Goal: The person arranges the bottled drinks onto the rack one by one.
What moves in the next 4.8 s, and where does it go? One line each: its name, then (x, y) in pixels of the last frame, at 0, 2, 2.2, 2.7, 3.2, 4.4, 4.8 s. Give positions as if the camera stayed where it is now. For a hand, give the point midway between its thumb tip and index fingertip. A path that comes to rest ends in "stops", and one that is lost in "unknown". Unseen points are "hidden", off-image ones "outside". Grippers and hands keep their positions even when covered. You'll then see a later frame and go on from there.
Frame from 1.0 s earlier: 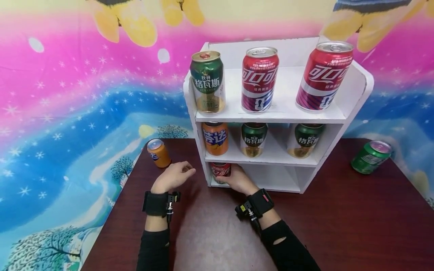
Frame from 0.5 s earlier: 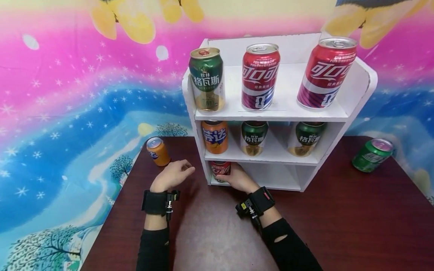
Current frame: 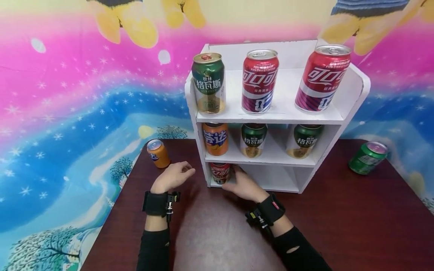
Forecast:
green Sprite can: (368, 158) (368, 158) (368, 158) (367, 156) (368, 157) (355, 166) (345, 165)

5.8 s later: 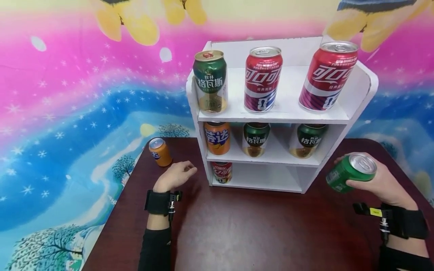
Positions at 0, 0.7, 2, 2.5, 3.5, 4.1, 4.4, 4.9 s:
green Sprite can: (351, 172) (349, 180) (286, 191) (271, 184) (264, 177) (262, 175) stops
right hand: (349, 168) (346, 177) (284, 192) (269, 184) (263, 173) (260, 172) stops

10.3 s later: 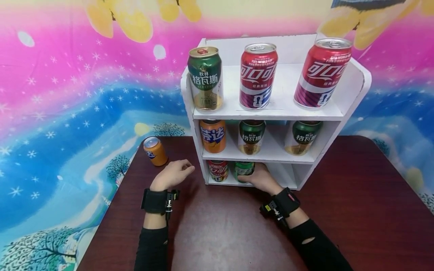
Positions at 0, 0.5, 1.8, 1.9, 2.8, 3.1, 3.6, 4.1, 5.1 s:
orange Fanta can: (155, 151) (155, 151) (155, 151) (155, 151) (155, 151) (155, 152) (155, 150) (155, 151) (158, 161)
left hand: (195, 169) (195, 170) (189, 167) (185, 167) (154, 153) (154, 144) (155, 143) (158, 145) (161, 154)
right hand: (242, 169) (242, 167) (250, 169) (254, 172) (286, 200) (295, 204) stops

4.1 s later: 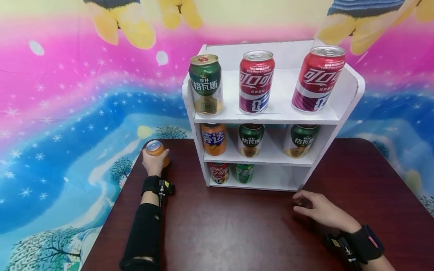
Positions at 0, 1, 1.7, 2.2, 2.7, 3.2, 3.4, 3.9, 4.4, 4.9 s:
orange Fanta can: (157, 154) (160, 163) (166, 157) (170, 160) (181, 166) (219, 179) (231, 183) (264, 193) (280, 186) (284, 181)
left hand: (160, 147) (163, 156) (172, 149) (177, 151) (190, 159) (229, 174) (241, 180) (273, 189) (289, 183) (293, 177)
right hand: (295, 204) (296, 203) (298, 202) (298, 201) (298, 201) (299, 201) (299, 200) (300, 201) (302, 202) (305, 203)

